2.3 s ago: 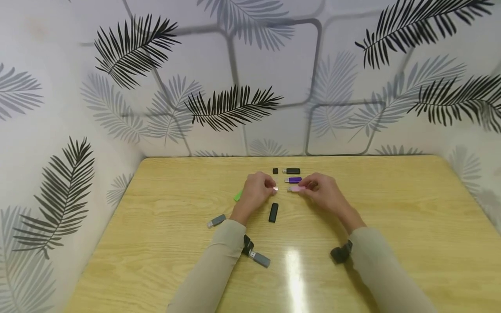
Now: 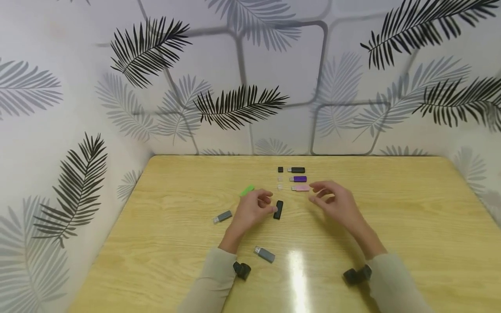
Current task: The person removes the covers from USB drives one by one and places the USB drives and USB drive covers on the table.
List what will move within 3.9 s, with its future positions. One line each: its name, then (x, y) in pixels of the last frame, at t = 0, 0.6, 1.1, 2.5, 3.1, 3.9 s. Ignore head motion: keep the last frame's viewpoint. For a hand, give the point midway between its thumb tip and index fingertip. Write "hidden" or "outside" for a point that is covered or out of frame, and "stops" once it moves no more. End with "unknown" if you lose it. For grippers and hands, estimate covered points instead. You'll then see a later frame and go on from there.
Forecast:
black USB drive: (279, 209) (280, 207) (287, 213) (296, 210) stops
black USB cover: (277, 217) (276, 213) (277, 214) (286, 209) stops
left hand: (274, 198) (280, 206) (282, 210) (290, 207) stops
right hand: (307, 189) (305, 193) (295, 201) (294, 208) stops

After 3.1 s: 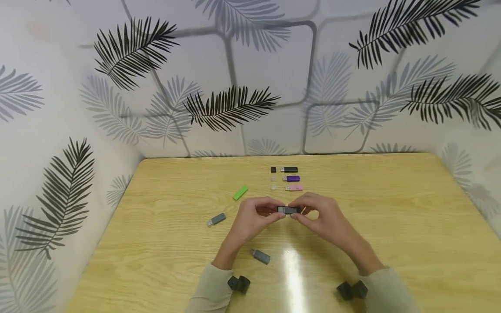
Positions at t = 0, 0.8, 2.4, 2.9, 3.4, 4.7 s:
black USB drive: (290, 210) (291, 210) (296, 213) (320, 197) (321, 191) (313, 193)
black USB cover: (280, 210) (281, 210) (285, 213) (251, 194) (253, 192) (265, 199)
left hand: (284, 207) (282, 208) (285, 210) (254, 192) (257, 191) (268, 195)
right hand: (288, 207) (290, 209) (296, 212) (320, 198) (319, 191) (311, 192)

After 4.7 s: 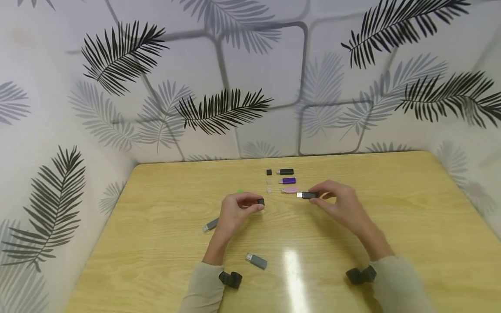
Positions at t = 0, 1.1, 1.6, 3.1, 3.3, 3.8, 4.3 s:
black USB drive: (308, 195) (293, 198) stops
left hand: (264, 198) (270, 197) (272, 197) (263, 196) (258, 194) (244, 192) (237, 195)
right hand: (307, 194) (293, 195) (292, 197) (295, 191) (294, 193) (292, 196) (285, 198)

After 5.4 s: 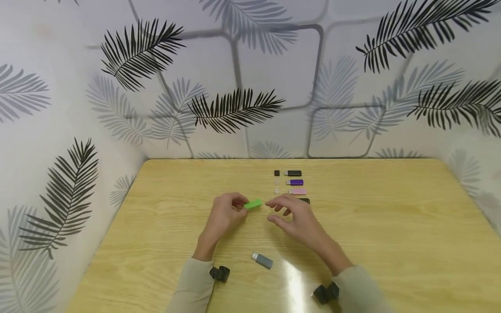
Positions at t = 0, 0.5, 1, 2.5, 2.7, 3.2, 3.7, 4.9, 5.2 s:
green USB drive: (254, 204) (264, 209) (269, 211) (284, 216) (284, 216) (292, 212) (301, 208) stops
green USB cover: (247, 206) (255, 210) (259, 211) (272, 215) (273, 215) (264, 210) (263, 208) (272, 210) (276, 210)
left hand: (250, 203) (257, 208) (262, 208) (275, 212) (276, 212) (267, 208) (265, 206) (274, 207) (277, 206)
right hand: (267, 207) (265, 205) (269, 208) (283, 213) (283, 213) (292, 210) (301, 205) stops

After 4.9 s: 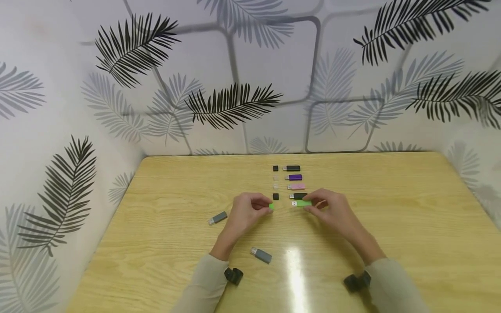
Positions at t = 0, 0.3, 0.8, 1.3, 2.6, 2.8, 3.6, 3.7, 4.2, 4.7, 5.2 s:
gray USB drive: (219, 217) (219, 217) (219, 217) (219, 217) (219, 217) (219, 217) (219, 217) (219, 217) (219, 217) (221, 220) (234, 217)
clear USB cover: (211, 222) (211, 222) (211, 222) (211, 222) (211, 222) hidden hidden hidden (212, 220) (214, 224) (226, 219)
left hand: (272, 203) (275, 202) (277, 203) (277, 203) (262, 202) (256, 203) (234, 208) (231, 209) (222, 215) (221, 218) (232, 215)
right hand: (302, 201) (301, 201) (299, 202) (300, 203) (295, 202) (294, 202) (282, 206) (280, 206) (263, 207) (249, 210) (243, 211)

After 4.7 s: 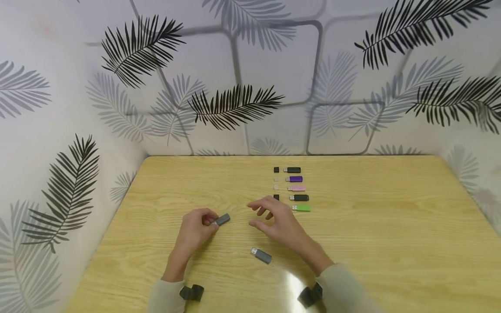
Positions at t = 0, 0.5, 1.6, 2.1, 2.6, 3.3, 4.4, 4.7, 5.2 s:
gray USB drive: (222, 220) (235, 216) (257, 206) (268, 205) (282, 208) (297, 205) (306, 205) (307, 208) (308, 210)
clear USB cover: (215, 223) (228, 219) (247, 206) (258, 205) (265, 210) (267, 205) (274, 210) (278, 211) (283, 211)
left hand: (222, 218) (233, 215) (253, 202) (262, 202) (268, 205) (271, 201) (276, 203) (279, 205) (282, 206)
right hand: (250, 210) (244, 211) (259, 203) (269, 203) (282, 206) (295, 203) (305, 203) (306, 205) (306, 207)

